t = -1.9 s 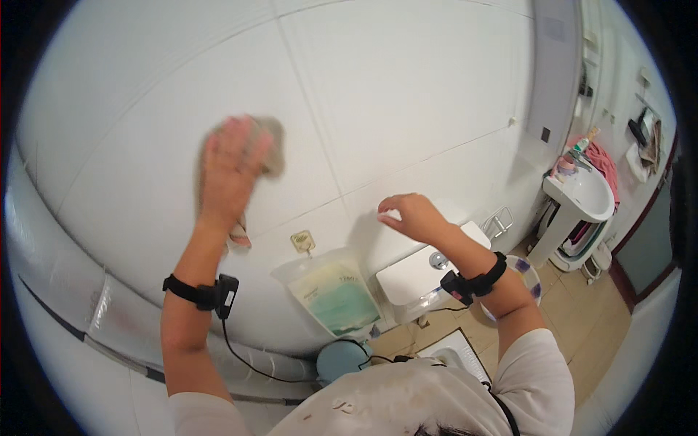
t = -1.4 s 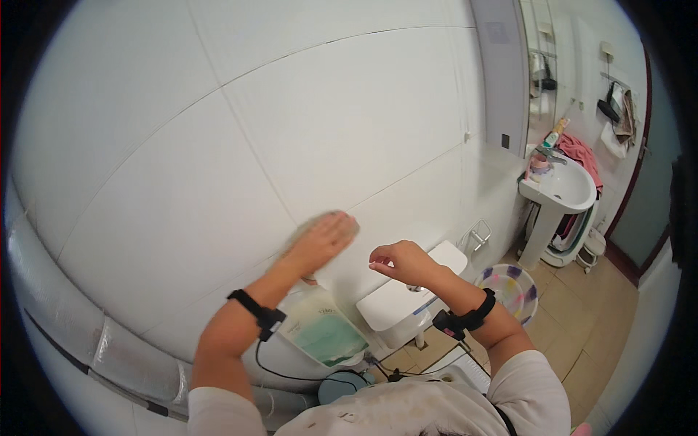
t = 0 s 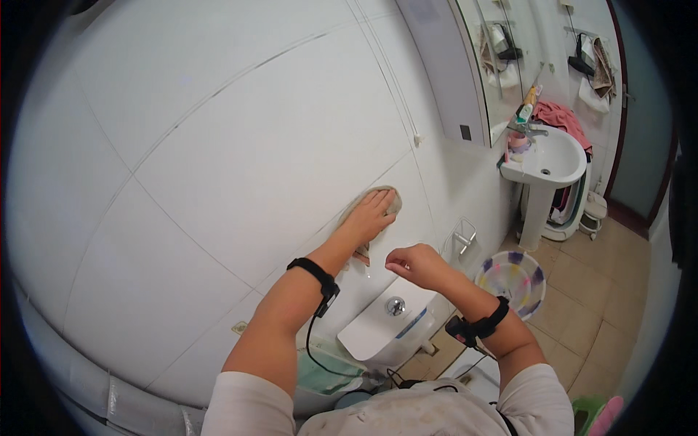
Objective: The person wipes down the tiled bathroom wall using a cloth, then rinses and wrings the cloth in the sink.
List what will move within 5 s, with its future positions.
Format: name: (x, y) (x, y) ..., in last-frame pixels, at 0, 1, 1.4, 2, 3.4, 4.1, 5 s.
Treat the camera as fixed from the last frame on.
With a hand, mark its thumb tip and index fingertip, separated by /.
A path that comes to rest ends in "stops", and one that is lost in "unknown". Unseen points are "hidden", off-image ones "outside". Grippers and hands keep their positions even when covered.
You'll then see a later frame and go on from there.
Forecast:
beige cleaning cloth: (373, 213) (360, 177) (338, 261) (322, 300) (612, 260) (600, 202) (551, 169)
left hand: (386, 221)/(390, 214) (372, 181)/(385, 174) (357, 272)/(362, 264) (339, 301)/(339, 295) (607, 263)/(612, 233) (599, 204)/(588, 190) (552, 168)/(538, 166)
right hand: (389, 266)/(391, 264) (379, 257)/(381, 256) (377, 271)/(378, 267) (440, 325)/(442, 320) (631, 301)/(630, 294) (615, 215)/(614, 208) (558, 128)/(555, 134)

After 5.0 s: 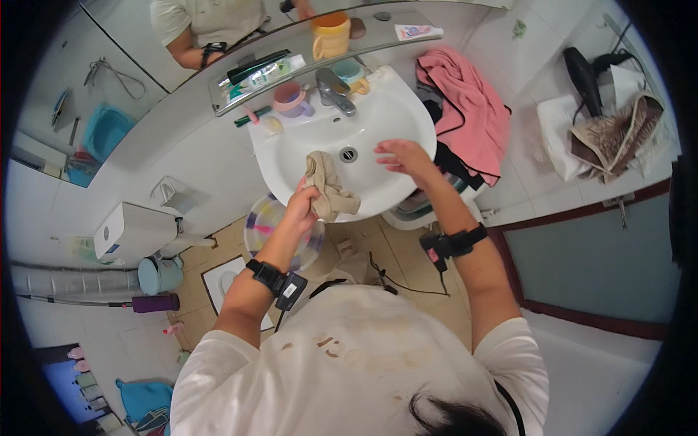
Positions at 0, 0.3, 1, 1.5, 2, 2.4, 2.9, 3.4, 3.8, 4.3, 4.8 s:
beige cleaning cloth: (328, 187) (341, 171) (355, 158) (363, 156) (358, 150) (369, 149) (364, 150) (357, 150) (348, 150) (353, 151) (349, 128)
left hand: (318, 191)/(316, 168) (332, 176)/(329, 160) (350, 143)/(352, 140) (353, 144)/(352, 139) (338, 142)/(339, 145) (354, 157)/(345, 145) (356, 144)/(353, 145) (325, 146)/(319, 147) (372, 166)/(367, 165) (322, 145)/(322, 144) (309, 130)/(311, 121)
right hand: (383, 144)/(377, 145) (358, 101)/(358, 102) (359, 82)/(352, 86) (371, 142)/(363, 162) (374, 141)/(380, 146) (381, 157)/(381, 157) (364, 165)/(369, 155) (396, 115)/(395, 118) (363, 133)/(370, 130) (388, 143)/(386, 135) (393, 123)/(387, 116)

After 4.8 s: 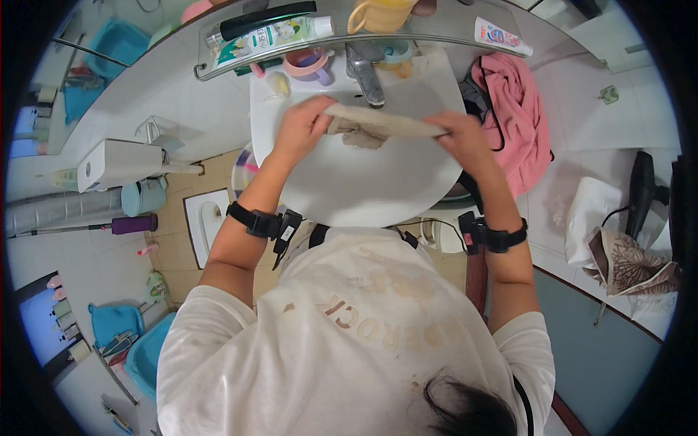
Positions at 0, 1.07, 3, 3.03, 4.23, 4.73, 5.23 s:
beige cleaning cloth: (376, 124) (379, 141) (390, 138) (390, 138) (390, 146) (379, 142) (388, 151)
left hand: (326, 113)/(331, 101) (366, 123)/(366, 120) (370, 168)/(374, 155) (367, 167)/(371, 155) (393, 155)/(391, 129) (377, 141)/(374, 124) (380, 154)/(390, 134)
right hand: (432, 135)/(427, 122) (383, 122)/(384, 120) (425, 100)/(417, 95) (428, 99)/(419, 94) (389, 120)/(375, 123) (390, 124)/(381, 125) (396, 120)/(380, 125)

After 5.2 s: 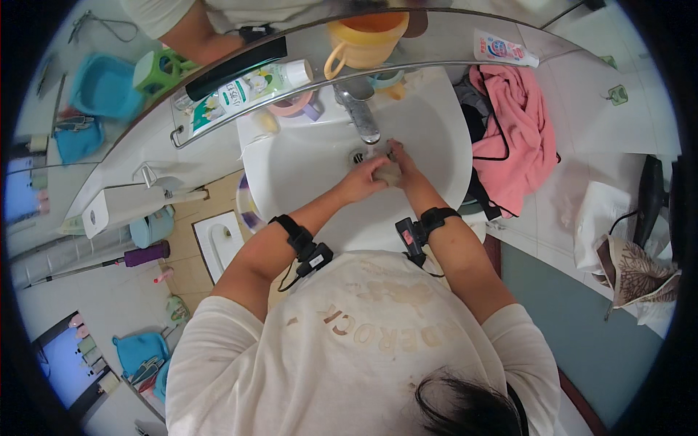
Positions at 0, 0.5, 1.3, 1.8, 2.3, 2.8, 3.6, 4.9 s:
beige cleaning cloth: (388, 171) (378, 172) (393, 170) (397, 176) (386, 174) (380, 168) (368, 207) (431, 234)
left hand: (380, 180)/(388, 157) (364, 165)/(370, 153) (353, 123)/(358, 81) (353, 135)/(357, 128) (358, 157)/(404, 170) (397, 191)/(398, 182) (376, 227)/(375, 218) (422, 241)/(438, 221)
right hand: (393, 136)/(377, 141) (392, 134)/(385, 145) (382, 156)/(390, 154) (399, 149)/(396, 145) (392, 138)/(382, 135) (369, 139)/(374, 143) (377, 213)/(360, 186) (431, 246)/(441, 233)

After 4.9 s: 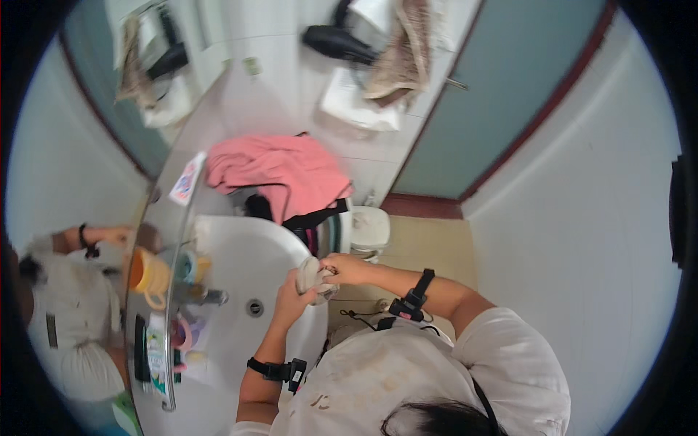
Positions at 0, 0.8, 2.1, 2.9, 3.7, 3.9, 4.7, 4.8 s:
beige cleaning cloth: (314, 280) (466, 291) (541, 282) (611, 248) (561, 263) (556, 266) (582, 286) (572, 300)
left hand: (315, 290)/(305, 272) (472, 290)/(472, 277) (541, 252)/(547, 250) (612, 249)/(623, 236) (555, 269)/(567, 264) (551, 273)/(560, 266) (581, 295)/(594, 289) (569, 307)/(578, 305)
right hand: (326, 282)/(318, 270) (474, 287)/(473, 279) (553, 302)/(548, 306) (605, 260)/(617, 260) (555, 272)/(561, 266) (547, 274)/(555, 269) (574, 294)/(586, 296) (564, 305)/(576, 309)

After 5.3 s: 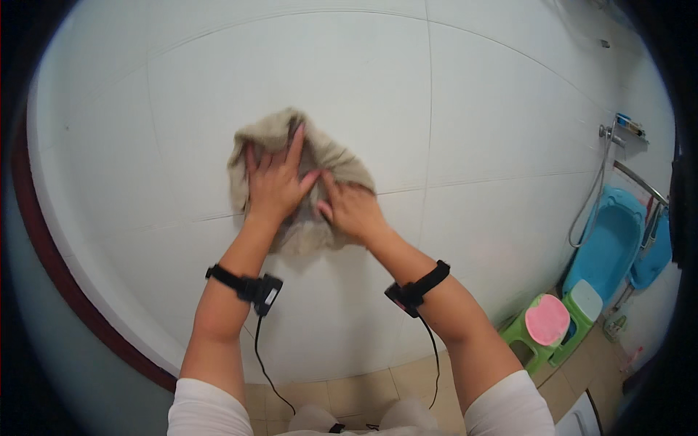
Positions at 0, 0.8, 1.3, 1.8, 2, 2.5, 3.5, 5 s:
beige cleaning cloth: (302, 180) (305, 232) (391, 128) (267, 223) (261, 203) (328, 214) (361, 233) (326, 255)
left hand: (315, 170)/(302, 125) (305, 224)/(312, 194) (406, 115)/(412, 79) (252, 202)/(244, 173) (248, 172)/(231, 151) (336, 191)/(339, 168) (373, 234)/(370, 214) (338, 252)/(343, 231)
right hand: (321, 210)/(327, 173) (387, 273)/(374, 248) (423, 260)/(424, 236) (400, 202)/(432, 168) (394, 203)/(429, 168) (398, 205)/(432, 170) (354, 252)/(357, 219) (385, 200)/(400, 210)

